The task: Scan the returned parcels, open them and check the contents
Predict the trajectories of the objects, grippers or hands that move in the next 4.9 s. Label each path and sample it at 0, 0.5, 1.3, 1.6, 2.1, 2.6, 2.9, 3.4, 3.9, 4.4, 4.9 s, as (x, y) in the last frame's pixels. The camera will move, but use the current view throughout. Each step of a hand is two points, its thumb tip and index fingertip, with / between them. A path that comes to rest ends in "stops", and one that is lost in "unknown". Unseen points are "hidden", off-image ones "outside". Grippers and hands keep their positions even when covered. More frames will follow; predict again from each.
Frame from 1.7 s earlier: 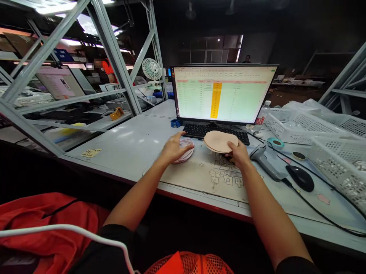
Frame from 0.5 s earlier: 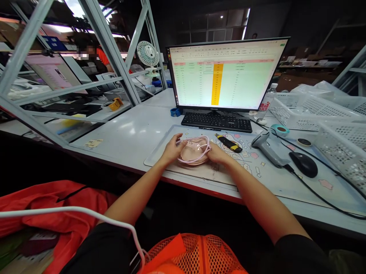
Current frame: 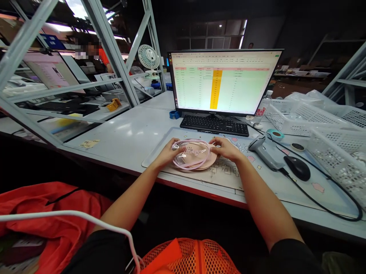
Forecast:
clear pouch with pink trim: (192, 155) (189, 160) (190, 185) (192, 186) (189, 174) (193, 178) (189, 167) (190, 147) (201, 147) (196, 165) (202, 155)
stack of beige pads: (198, 156) (190, 161) (196, 187) (197, 197) (194, 187) (200, 178) (194, 168) (190, 147) (200, 148) (196, 166) (201, 155)
left hand: (186, 147)/(182, 144) (186, 155)/(180, 142) (192, 167)/(198, 152) (195, 163)/(200, 152) (190, 156)/(196, 153) (188, 162)/(195, 165) (183, 157)/(189, 158) (193, 144)/(194, 134) (202, 153)/(206, 134) (202, 143)/(208, 155) (202, 159)/(205, 141)
right hand: (210, 149)/(209, 144) (206, 144)/(203, 135) (197, 164)/(192, 164) (197, 164)/(194, 165) (194, 162)/(192, 161) (195, 154)/(199, 156) (202, 142)/(204, 144) (201, 135)/(202, 139) (209, 133)/(209, 137) (206, 139)/(207, 143) (218, 140)/(217, 143)

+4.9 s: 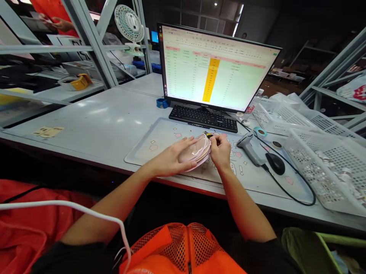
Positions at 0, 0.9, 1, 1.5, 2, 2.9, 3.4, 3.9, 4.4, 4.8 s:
clear pouch with pink trim: (196, 153) (191, 159) (188, 162) (190, 163) (190, 148) (189, 161) stops
stack of beige pads: (194, 153) (191, 159) (189, 163) (190, 163) (191, 146) (189, 160) stops
black marker pen: (198, 126) (198, 126) (198, 126) (198, 126) (198, 126) (198, 126) (197, 126) (223, 120) (214, 137) (213, 141)
black marker cap: hidden hidden hidden hidden hidden hidden hidden (203, 125) (193, 139) (194, 141)
left hand: (197, 158)/(199, 138) (199, 143)/(198, 133) (207, 140)/(207, 133) (209, 133)/(201, 146) (205, 123)/(196, 136) (197, 125)/(196, 126) (191, 127)/(191, 125) (204, 126)/(198, 132) (195, 146)/(193, 147) (194, 149)/(192, 148)
right hand: (212, 137)/(210, 140) (210, 137)/(208, 140) (206, 136)/(205, 139) (222, 146)/(218, 147) (193, 179)/(189, 179) (230, 128)/(228, 129) (204, 127)/(201, 127) (211, 117)/(218, 122) (198, 143)/(198, 143) (198, 146)/(197, 148)

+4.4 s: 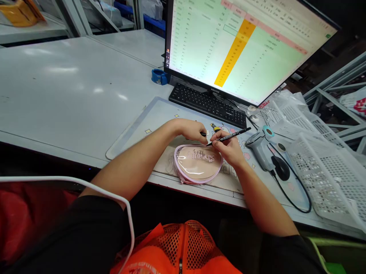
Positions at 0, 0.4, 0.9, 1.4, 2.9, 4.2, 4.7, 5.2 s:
clear pouch with pink trim: (198, 164) (198, 164) (198, 164) (198, 164) (198, 164) (198, 164) (202, 148) (207, 139)
stack of beige pads: (198, 163) (198, 163) (198, 163) (198, 163) (198, 163) (198, 163) (202, 146) (206, 142)
black marker pen: (230, 136) (227, 140) (228, 141) (229, 141) (242, 142) (220, 114) (211, 117) (203, 119)
black marker cap: (204, 135) (203, 137) (203, 137) (204, 136) (216, 132) hidden hidden hidden
left hand: (205, 145)/(202, 144) (202, 146)/(199, 145) (201, 145)/(199, 145) (201, 145)/(199, 145) (224, 138)/(220, 143) (212, 117)/(213, 119) (197, 104)/(199, 107) (214, 103)/(214, 116)
right hand: (212, 143)/(211, 142) (209, 145)/(209, 148) (210, 146)/(210, 149) (211, 148)/(211, 151) (246, 129)/(226, 137) (223, 136)/(214, 123) (215, 160)/(205, 145) unknown

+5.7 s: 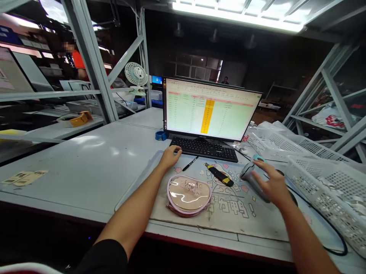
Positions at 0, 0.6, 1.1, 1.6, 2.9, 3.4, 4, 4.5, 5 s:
black computer mouse: (292, 199) (280, 193) stops
left hand: (181, 150)/(182, 149) (186, 150)/(183, 144) (187, 151)/(183, 144) (187, 151)/(182, 145) (187, 152)/(183, 145) (188, 152)/(185, 148) (188, 152)/(185, 147) (188, 152)/(185, 146) (190, 154)/(188, 148)
right hand: (251, 173)/(250, 164) (277, 192)/(278, 184) (278, 194)/(278, 187) (278, 195)/(278, 187) (277, 194)/(277, 186) (278, 194)/(277, 187) (278, 195)/(278, 189) (278, 194)/(279, 188) (278, 193)/(278, 186)

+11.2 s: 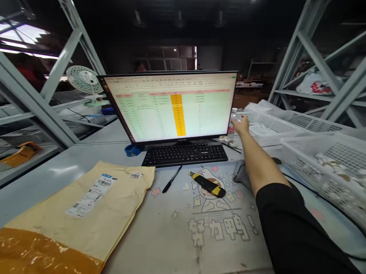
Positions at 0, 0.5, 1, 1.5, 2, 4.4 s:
clear plastic water bottle: (236, 122) (255, 113) outside hidden outside hidden
white bottle cap: hidden (266, 97) outside hidden hidden hidden
right hand: (232, 121)/(240, 116) (248, 111)/(262, 106) unknown

